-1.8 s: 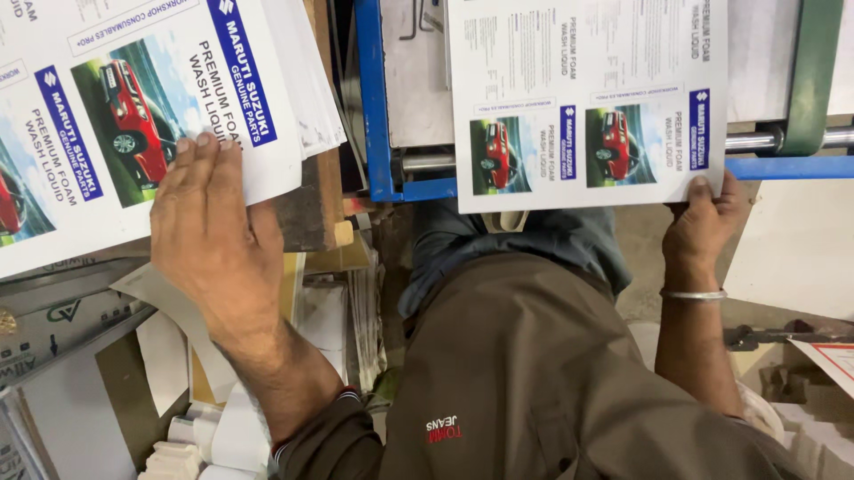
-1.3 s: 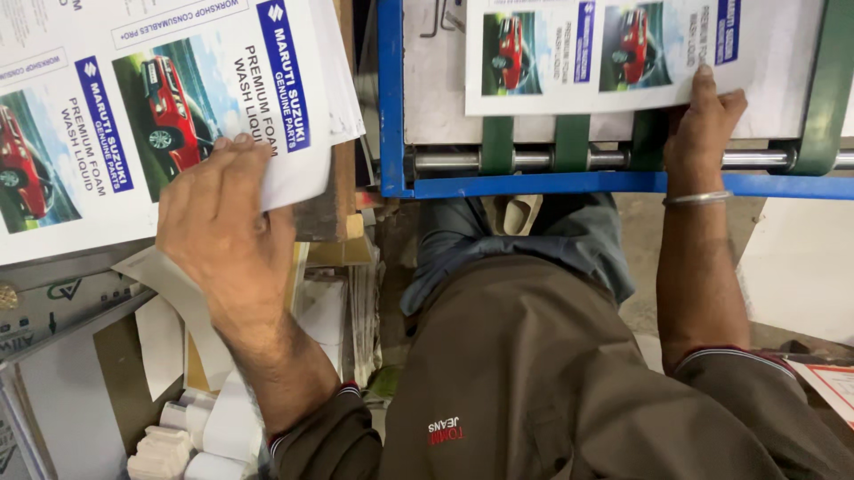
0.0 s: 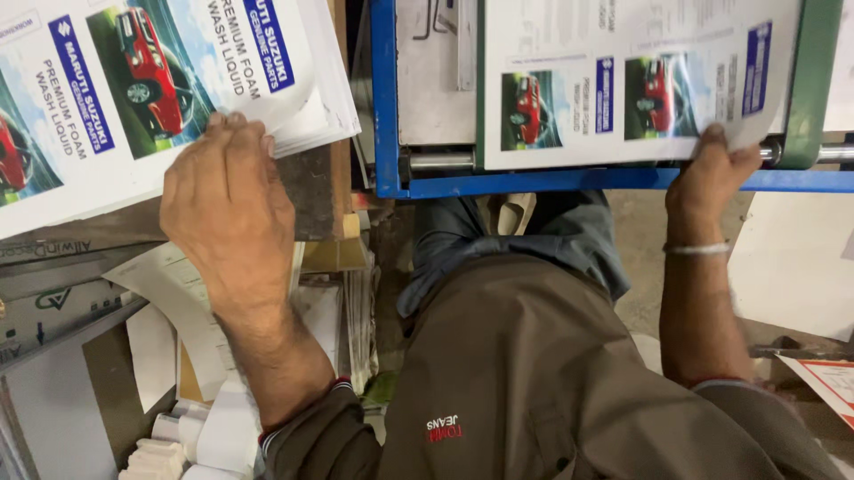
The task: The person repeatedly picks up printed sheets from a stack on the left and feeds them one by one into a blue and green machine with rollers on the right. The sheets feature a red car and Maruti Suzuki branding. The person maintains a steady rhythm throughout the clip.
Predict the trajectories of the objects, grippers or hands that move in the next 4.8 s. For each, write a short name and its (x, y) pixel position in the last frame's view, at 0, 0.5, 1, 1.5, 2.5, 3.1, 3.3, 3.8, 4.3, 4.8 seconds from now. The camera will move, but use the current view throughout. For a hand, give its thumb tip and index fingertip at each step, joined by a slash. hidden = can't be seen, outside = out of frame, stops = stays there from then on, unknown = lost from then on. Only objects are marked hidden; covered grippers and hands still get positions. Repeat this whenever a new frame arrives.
printed sheet with red cars: (638, 47) (596, 51) (596, 18) hidden hidden hidden hidden hidden hidden hidden
printed sheet with red cars: (133, 67) (144, 60) (79, 81) (338, 82) (616, 45) outside outside outside hidden hidden
printed sheet with red cars: hidden hidden (257, 68) (257, 68) (137, 39) (117, 24) (77, 35) (262, 39) (607, 21) (597, 40)
printed sheet with red cars: hidden hidden hidden hidden hidden hidden (255, 77) (255, 77) (100, 23) (115, 50)
left hand: (262, 143)/(250, 137) (285, 159)/(266, 166) (204, 155)/(191, 154) (521, 234)/(522, 178) (280, 179)/(260, 173) (248, 164)/(221, 177) (197, 178)/(173, 170) (436, 138)/(436, 115) (261, 169)/(237, 125) (221, 193)/(211, 157)
right hand: (712, 127)/(731, 105) (666, 150)/(679, 132) (621, 101)/(611, 91) (570, 119)/(563, 83) (693, 185)/(697, 167) (637, 114)/(629, 104) (609, 127)/(598, 116) (518, 125)/(484, 64) (727, 88)/(737, 60) (684, 157)/(696, 135)

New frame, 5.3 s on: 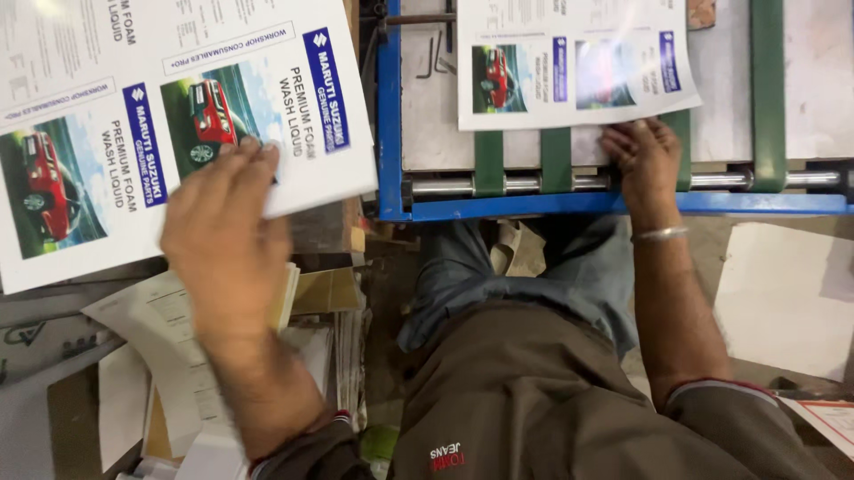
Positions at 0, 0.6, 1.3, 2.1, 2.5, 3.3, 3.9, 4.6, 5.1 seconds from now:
printed sheet with red cars: (167, 87) (403, 95) (575, 110) (563, 43) (563, 43) hidden hidden hidden hidden
printed sheet with red cars: hidden (129, 74) (178, 45) (130, 135) (400, 107) (585, 88) (571, 77) (566, 35) hidden
printed sheet with red cars: hidden hidden hidden hidden hidden (154, 141) (98, 73) (98, 146) (520, 77)
left hand: (257, 184)/(262, 154) (489, 222)/(463, 156) (256, 126)/(252, 103) (264, 158)/(260, 141) (409, 102)/(405, 79) (303, 169)/(300, 154) (268, 187)/(241, 178) (239, 172)/(239, 144) (366, 231)/(333, 190)
right hand: (639, 118)/(632, 111) (566, 124)/(565, 99) (637, 218)/(645, 200) (637, 129)/(625, 124) (559, 183)/(535, 168) (662, 195)/(679, 164) (650, 181)/(661, 163) (570, 155)/(555, 139) (598, 129)/(607, 98)

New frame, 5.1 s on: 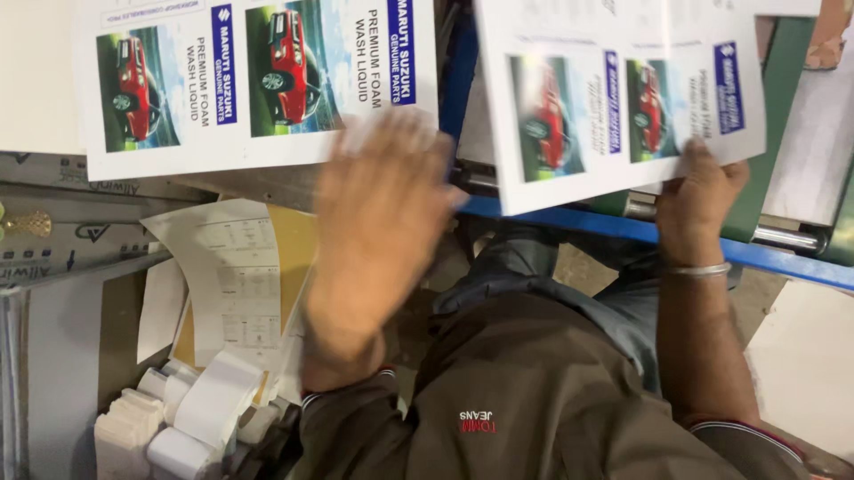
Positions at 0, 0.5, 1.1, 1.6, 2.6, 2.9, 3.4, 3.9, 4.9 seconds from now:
printed sheet with red cars: (621, 67) (705, 94) (672, 78) (690, 32) hidden hidden hidden hidden hidden
printed sheet with red cars: (254, 53) outside (276, 5) (328, 30) (662, 112) (652, 124) (664, 62) (712, 36) hidden
printed sheet with red cars: hidden hidden hidden (135, 81) outside outside (271, 2) (422, 52) (678, 110)
printed sheet with red cars: hidden hidden hidden hidden hidden hidden hidden (150, 53) outside
left hand: (453, 191)/(433, 142) (353, 142)/(355, 106) (354, 161)/(355, 115) (413, 153)/(416, 114) (356, 118)/(354, 110) (362, 119)/(347, 118) (358, 128)/(345, 128) (560, 190)/(564, 166) (303, 95)/(280, 93)
right hand: (693, 138)/(712, 106) (739, 223)/(768, 201) (734, 164)/(749, 158) (632, 182)/(617, 140) (744, 242)/(754, 232) (722, 266)/(725, 256) (722, 162)/(718, 150) (611, 187)/(596, 133) (730, 259)/(741, 241)

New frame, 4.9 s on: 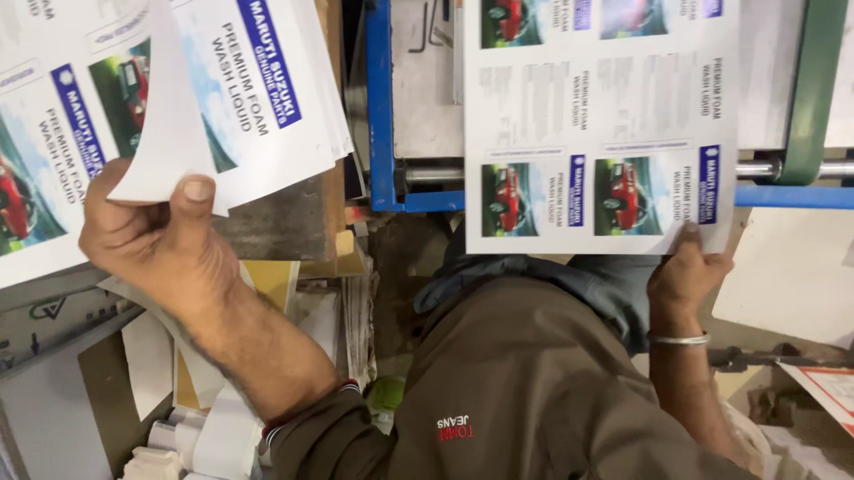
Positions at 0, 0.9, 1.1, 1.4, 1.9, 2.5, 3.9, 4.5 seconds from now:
printed sheet with red cars: (600, 96) (584, 44) (584, 44) hidden hidden hidden hidden hidden
printed sheet with red cars: (87, 87) (79, 122) (258, 107) (457, 78) (622, 58) (593, 68) hidden hidden
printed sheet with red cars: (260, 87) (260, 87) (260, 87) (260, 87) (123, 85) (139, 79) (639, 59) (578, 92)
printed sheet with red cars: hidden hidden hidden hidden hidden hidden (124, 103) (104, 39)
left hand: (203, 174)/(182, 174) (178, 166)/(183, 159) (400, 199)/(392, 162) (442, 259)/(412, 199) (252, 165)/(233, 178) (282, 150)/(250, 162) (596, 333)/(584, 299) (241, 178)/(233, 151)
right hand: (688, 222)/(696, 201) (586, 157)/(571, 141) (527, 213)/(506, 156) (606, 119)/(618, 82) (713, 154)/(731, 134) (668, 174)/(680, 155) (708, 165)/(723, 140) (656, 216)/(661, 200)

